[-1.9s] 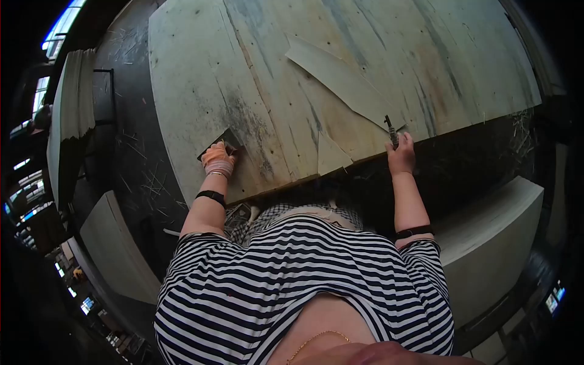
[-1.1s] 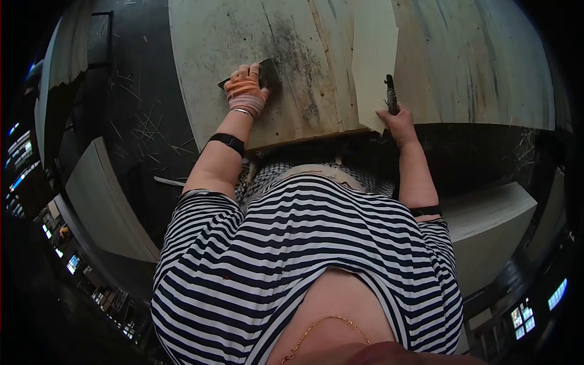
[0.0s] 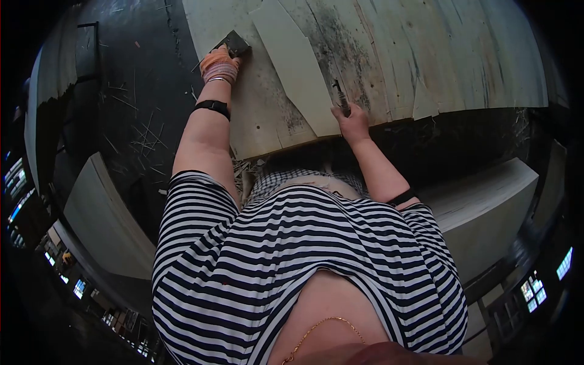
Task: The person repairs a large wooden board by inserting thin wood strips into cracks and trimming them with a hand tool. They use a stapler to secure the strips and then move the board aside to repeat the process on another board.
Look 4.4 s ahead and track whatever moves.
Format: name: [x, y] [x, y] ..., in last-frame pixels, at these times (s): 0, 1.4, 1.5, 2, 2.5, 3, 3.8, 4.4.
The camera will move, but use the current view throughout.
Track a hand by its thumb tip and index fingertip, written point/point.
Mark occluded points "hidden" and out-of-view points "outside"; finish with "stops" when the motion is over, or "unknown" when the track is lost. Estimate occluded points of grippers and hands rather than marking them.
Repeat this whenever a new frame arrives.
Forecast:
knife with tape-wrapped handle: [342, 99] [269, 44] [273, 49] [298, 107] [275, 80] [273, 89] [357, 89] [356, 91]
thin wood strip: hidden hidden hidden hidden hidden [276, 68] [333, 69] [337, 70]
left hand: [238, 58]/[222, 46] [275, 98]/[276, 78] [264, 88]/[267, 75] [255, 37]/[263, 25] [257, 39]/[265, 28] [257, 79]/[251, 79] [325, 65]/[320, 63] [325, 36]/[312, 27]
right hand: [331, 108]/[341, 108] [273, 56]/[282, 51] [277, 60]/[285, 56] [300, 123]/[308, 118] [277, 93]/[283, 89] [281, 103]/[284, 100] [342, 102]/[345, 103] [345, 101]/[351, 103]

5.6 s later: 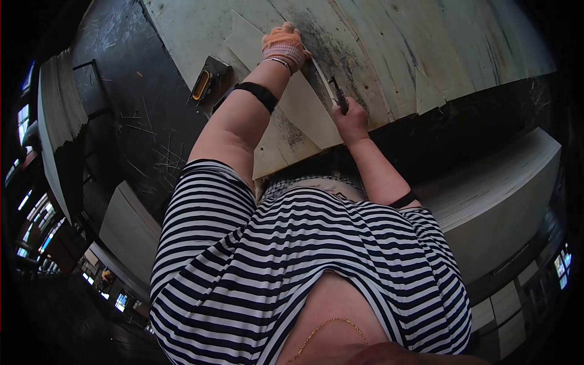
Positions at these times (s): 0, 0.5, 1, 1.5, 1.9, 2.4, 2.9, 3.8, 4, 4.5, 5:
metal staple gun with yellow-lined handle: [209, 81] [209, 81] [209, 81] [209, 81] [212, 80] [286, 64] [297, 61] [314, 86] [316, 85] [274, 106] [233, 111]
knife with tape-wrapped handle: [339, 95] [357, 89] [346, 90] [336, 73] [337, 71] [336, 71] [336, 75] [335, 72] [335, 71] [376, 68] [350, 107]
thin wood strip: [322, 77] [332, 82] [327, 82] [317, 70] [315, 63] [315, 65] [319, 68] [323, 76] stops
left hand: [306, 52]/[294, 29] [306, 50]/[294, 28] [320, 64]/[296, 34] [319, 65]/[295, 35] [224, 87]/[209, 78] [291, 67]/[283, 69] [309, 59]/[297, 63] [327, 92]/[313, 96] [329, 89]/[314, 92] [283, 117]/[275, 109] [244, 106]/[220, 90]
right hand: [335, 106]/[341, 103] [347, 106]/[350, 105] [339, 107]/[345, 106] [330, 87]/[343, 82] [329, 88]/[345, 84] [330, 88]/[345, 84] [330, 88]/[344, 84] [334, 88]/[343, 83] [334, 87]/[343, 81] [354, 80]/[364, 88] [341, 115]/[344, 121]

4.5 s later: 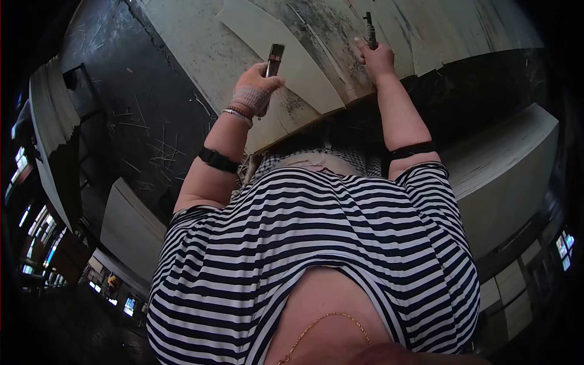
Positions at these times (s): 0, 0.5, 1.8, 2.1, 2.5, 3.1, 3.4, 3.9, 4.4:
metal staple gun with yellow-lined handle: [270, 73] [226, 84] [224, 90] stops
knife with tape-wrapped handle: [370, 31] [349, 67] [342, 121] [348, 104] [364, 101] [376, 99] [376, 98] [376, 100] [357, 69]
thin tapered wood strip: hidden hidden hidden hidden [348, 83] [351, 91] [350, 88] [352, 95] [344, 79]
left hand: [280, 79]/[271, 74] [239, 75]/[214, 60] [311, 52]/[279, 26] [312, 52]/[280, 26] [310, 50]/[283, 25] [338, 88]/[342, 66] [336, 88]/[341, 65] [356, 94]/[345, 62] [350, 87]/[339, 60]
right hand: [350, 43]/[361, 51] [341, 75]/[343, 83] [342, 133]/[346, 119] [339, 118]/[351, 114] [349, 112]/[356, 115] [360, 108]/[364, 113] [357, 106]/[362, 111] [358, 106]/[362, 111] [355, 86]/[362, 80]

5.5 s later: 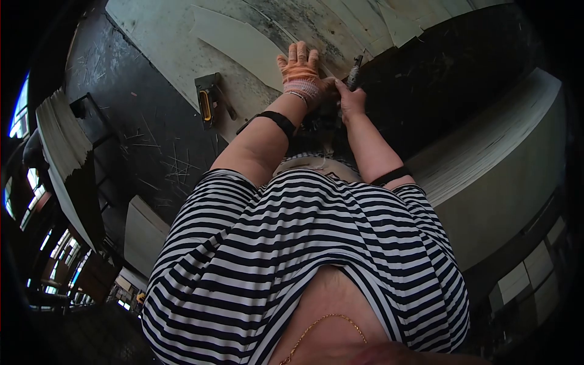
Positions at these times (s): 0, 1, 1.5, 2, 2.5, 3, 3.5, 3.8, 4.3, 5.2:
knife with tape-wrapped handle: [354, 73] [350, 65] [328, 62] [339, 85] [342, 61] [339, 60] [333, 61] [335, 61] [345, 82] [337, 97]
thin tapered wood strip: [326, 72] [322, 68] [311, 59] [310, 57] [315, 62] [321, 66] [320, 64] [321, 64] [323, 67] [323, 71]
left hand: [332, 77]/[313, 48] [316, 74]/[308, 61] [322, 90]/[316, 91] [305, 83]/[306, 86] [325, 88]/[324, 83] [321, 72]/[313, 61] stops
right hand: [335, 80]/[339, 85] [339, 84]/[342, 77] [322, 83]/[324, 76] [338, 99]/[344, 94] [326, 78]/[332, 78] [327, 77]/[333, 75] [326, 76]/[340, 75] [326, 77]/[341, 75] [338, 89]/[343, 90] [338, 104]/[337, 98]

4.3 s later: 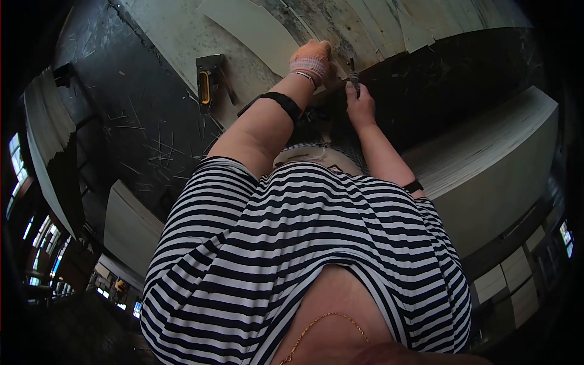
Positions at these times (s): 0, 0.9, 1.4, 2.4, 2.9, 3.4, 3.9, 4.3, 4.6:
metal staple gun with yellow-lined handle: [211, 80] [211, 80] [211, 80] [209, 77] [298, 53] [304, 50] [311, 61] [314, 61] [310, 59]
knife with tape-wrapped handle: [354, 78] [345, 93] [352, 64] [344, 51] stops
thin tapered wood strip: [336, 61] [336, 65] [335, 63] [326, 54] [327, 54] [322, 49] stops
left hand: [330, 66]/[325, 53] [331, 64]/[325, 53] [331, 65]/[325, 51] [226, 86]/[205, 80] [296, 63]/[294, 53] [311, 56]/[299, 47] [308, 63]/[305, 58] [320, 66]/[306, 56] [314, 66]/[301, 58]
right hand: [347, 85]/[351, 86] [345, 100]/[343, 93] [339, 76]/[354, 76] [335, 70]/[352, 65] stops

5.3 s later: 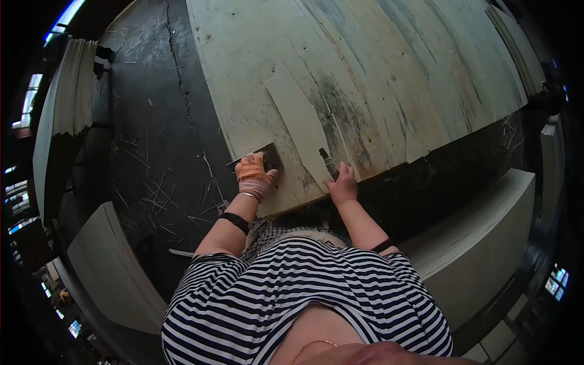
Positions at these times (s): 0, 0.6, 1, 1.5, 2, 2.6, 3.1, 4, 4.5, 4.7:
knife with tape-wrapped handle: [329, 165] [333, 147] [311, 109] [272, 76] [279, 89] [280, 92] [280, 85] [283, 90] [306, 147] [317, 175]
long pale veneer piece: [301, 123] [304, 118] [294, 102] stops
left hand: [275, 172]/[260, 154] [310, 163]/[305, 135] [308, 154]/[301, 131] [303, 154]/[300, 133] [301, 151]/[300, 131] [265, 79]/[269, 69] [288, 130]/[286, 111] [280, 128]/[284, 118] [268, 81]/[272, 67] [268, 81]/[272, 68]
right hand: [326, 178]/[341, 162] [327, 160]/[337, 156] [305, 121]/[316, 118] [274, 88]/[283, 82] [283, 99]/[292, 95] [289, 102]/[292, 100] [283, 96]/[291, 92] [287, 101]/[297, 97] [307, 163]/[317, 157] [316, 190]/[325, 183]

